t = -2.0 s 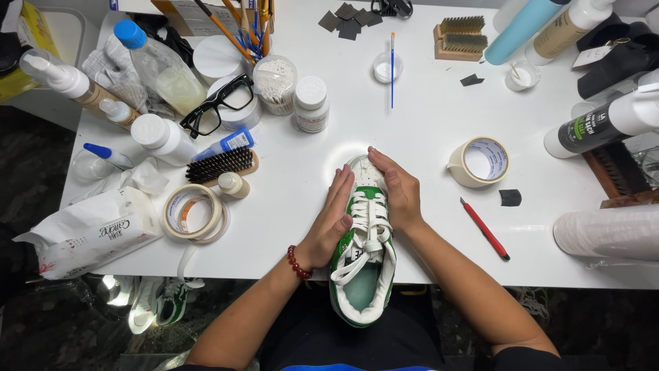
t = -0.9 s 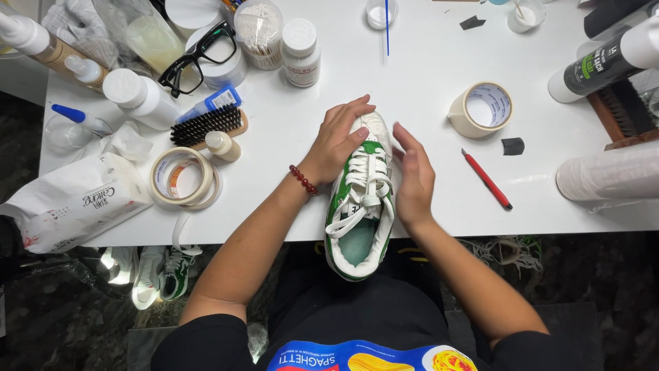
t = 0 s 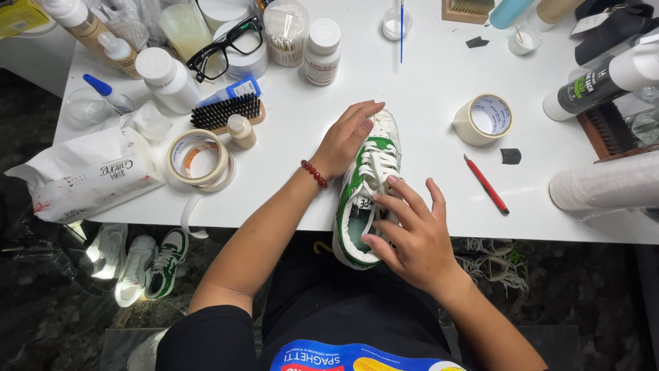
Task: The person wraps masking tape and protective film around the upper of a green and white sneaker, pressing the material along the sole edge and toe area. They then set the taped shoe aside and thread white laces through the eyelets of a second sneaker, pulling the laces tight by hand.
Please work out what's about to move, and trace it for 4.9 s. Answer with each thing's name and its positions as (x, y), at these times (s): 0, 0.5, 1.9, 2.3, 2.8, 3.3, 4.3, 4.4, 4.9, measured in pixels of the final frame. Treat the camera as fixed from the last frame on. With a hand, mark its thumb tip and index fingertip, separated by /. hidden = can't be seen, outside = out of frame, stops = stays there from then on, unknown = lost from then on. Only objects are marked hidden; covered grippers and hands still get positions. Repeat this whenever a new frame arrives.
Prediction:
left hand: (368, 119)/(381, 106) (348, 183)/(355, 176) (369, 199)/(367, 191) (365, 208)/(367, 183) (372, 199)/(366, 188) (381, 195)/(378, 187) (386, 175)/(383, 185) (379, 179)/(385, 181) (378, 201)/(378, 189)
right hand: (364, 242)/(374, 226) (416, 205)/(425, 169) (382, 212)/(374, 173) (385, 198)/(376, 160) (379, 205)/(383, 191) (383, 196)/(387, 193) (392, 199)/(404, 191) (392, 200)/(403, 191) (396, 195)/(393, 164)

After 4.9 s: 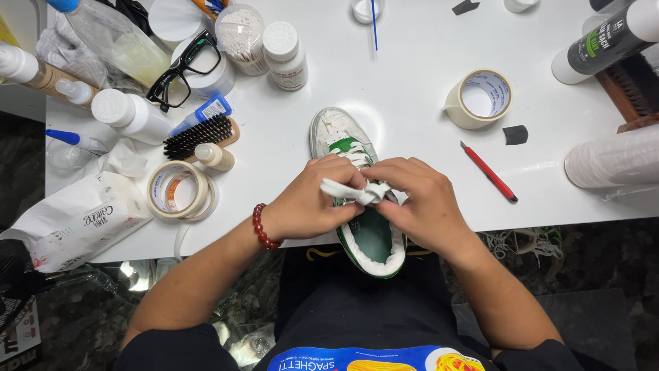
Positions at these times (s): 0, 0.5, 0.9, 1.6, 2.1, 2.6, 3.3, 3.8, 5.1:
green and white sneaker with masking tape: (359, 192) (352, 186) (353, 189) (352, 190) (349, 186) stops
left hand: (360, 207)/(357, 195) (353, 189)/(349, 172) (359, 194)/(360, 182) (352, 203)/(354, 186) (355, 192)/(357, 183) (349, 201)/(343, 192) (351, 204)/(340, 194) (352, 196)/(342, 194) (353, 189)/(352, 176)
right hand: (379, 198)/(369, 167) (371, 197)/(370, 191) (367, 204)/(370, 200) (365, 206)/(367, 204) (367, 216)/(365, 204) (365, 211)/(366, 208) (360, 203)/(366, 196) (359, 201)/(362, 188) (364, 213)/(371, 197)

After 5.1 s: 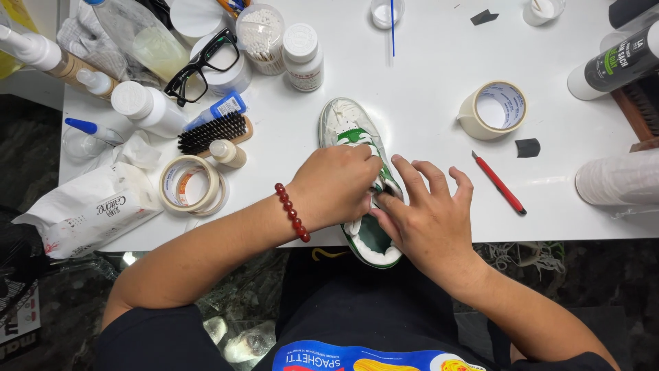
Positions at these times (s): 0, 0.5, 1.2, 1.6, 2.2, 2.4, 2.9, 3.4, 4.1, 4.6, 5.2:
green and white sneaker with masking tape: (361, 183) (361, 185) (357, 185) (356, 184) (357, 183) (356, 183) (352, 181) (349, 188) (342, 188) (337, 193) (332, 200)
left hand: (366, 190)/(366, 178) (366, 185)/(364, 181) (367, 193)/(360, 184) (363, 180)/(350, 178) (350, 216)/(349, 187) (351, 221)/(345, 196) (354, 220)/(347, 195) (357, 200)/(342, 189) (344, 201)/(343, 193) (326, 212)/(330, 201) (276, 187)/(256, 152)
right hand: (377, 215)/(385, 199) (373, 220)/(376, 193) (371, 225)/(379, 196) (363, 224)/(378, 193) (370, 193)/(367, 181) (370, 181)/(367, 169) (361, 180)/(354, 166) (360, 176)/(362, 166) (343, 254)/(358, 229) (366, 205)/(361, 196) (365, 203)/(350, 192)

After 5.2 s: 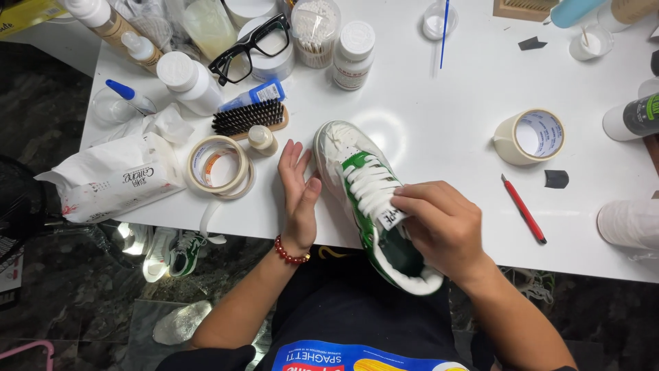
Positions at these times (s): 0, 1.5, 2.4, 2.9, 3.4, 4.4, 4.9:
green and white sneaker with masking tape: (373, 204) (344, 278) (363, 268) (365, 259) (361, 234) (356, 235) (369, 218)
left hand: (315, 182)/(294, 142) (237, 310)/(251, 286) (267, 351)/(313, 288) (286, 355)/(313, 305) (228, 219)/(306, 182) (287, 193)/(329, 125) (301, 202)/(321, 123)
right hand: (405, 212)/(395, 199) (448, 265)/(416, 257) (428, 271)/(396, 230) (427, 269)/(406, 217) (456, 270)/(466, 177) (503, 321)/(515, 309) (432, 310)/(422, 247)

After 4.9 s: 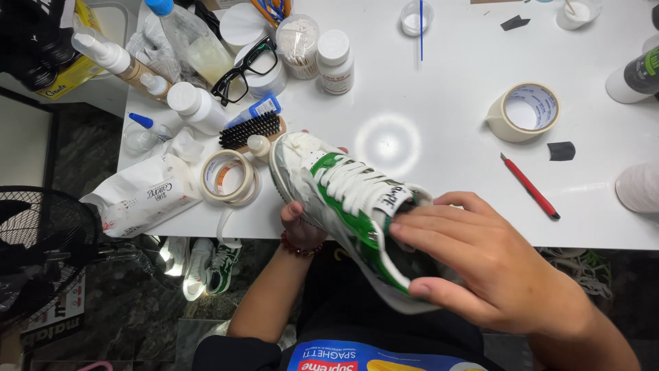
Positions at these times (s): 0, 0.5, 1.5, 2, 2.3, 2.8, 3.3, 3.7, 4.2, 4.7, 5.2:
green and white sneaker with masking tape: (355, 211) (353, 212) (369, 177) (461, 148) (447, 156) (416, 187) (411, 208) (413, 208) (413, 213) (422, 216) (423, 236)
left hand: (295, 204)/(312, 135) (342, 261)/(267, 180) (344, 224)/(303, 155) (365, 118)/(374, 98) (348, 123)/(359, 124) (388, 128)/(372, 95) (411, 160)/(408, 121) (411, 165)/(410, 123) (405, 160)/(407, 125) (414, 186)/(419, 135) (398, 215)/(410, 151)
right hand: (413, 287)/(399, 230) (443, 198)/(406, 201) (491, 142)/(451, 147) (553, 175)/(571, 143) (537, 179)/(550, 149) (464, 245)/(494, 209) (413, 215)/(432, 165) (412, 205)/(429, 161) (410, 194)/(426, 161) (429, 186)/(450, 136) (423, 218)/(436, 168)

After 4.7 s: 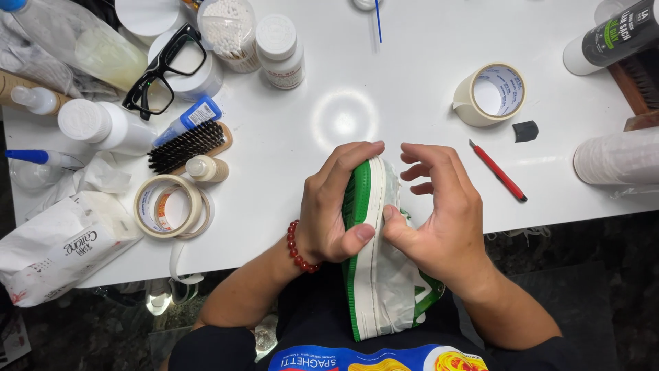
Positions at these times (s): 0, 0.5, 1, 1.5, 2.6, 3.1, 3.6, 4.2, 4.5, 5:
green and white sneaker with masking tape: (386, 253) (389, 283) (395, 290) (404, 285) (381, 266) (375, 296) (349, 215) (359, 211) (336, 210) (343, 264)
left hand: (372, 224)/(373, 145) (356, 268)/(364, 173) (371, 249)/(364, 162) (405, 281)/(365, 186) (342, 250)/(373, 199) (325, 231)/(412, 216) (302, 166)/(378, 137) (291, 153)/(343, 134) (314, 170)/(387, 152) (328, 215)/(442, 197)
right hand: (391, 207)/(410, 146) (386, 257)/(397, 193) (396, 261)/(400, 199) (415, 270)/(436, 231) (459, 265)/(421, 212) (461, 251)/(424, 170) (491, 263)/(426, 169) (402, 330)/(407, 209) (395, 351)/(401, 234) (376, 370)/(375, 280)

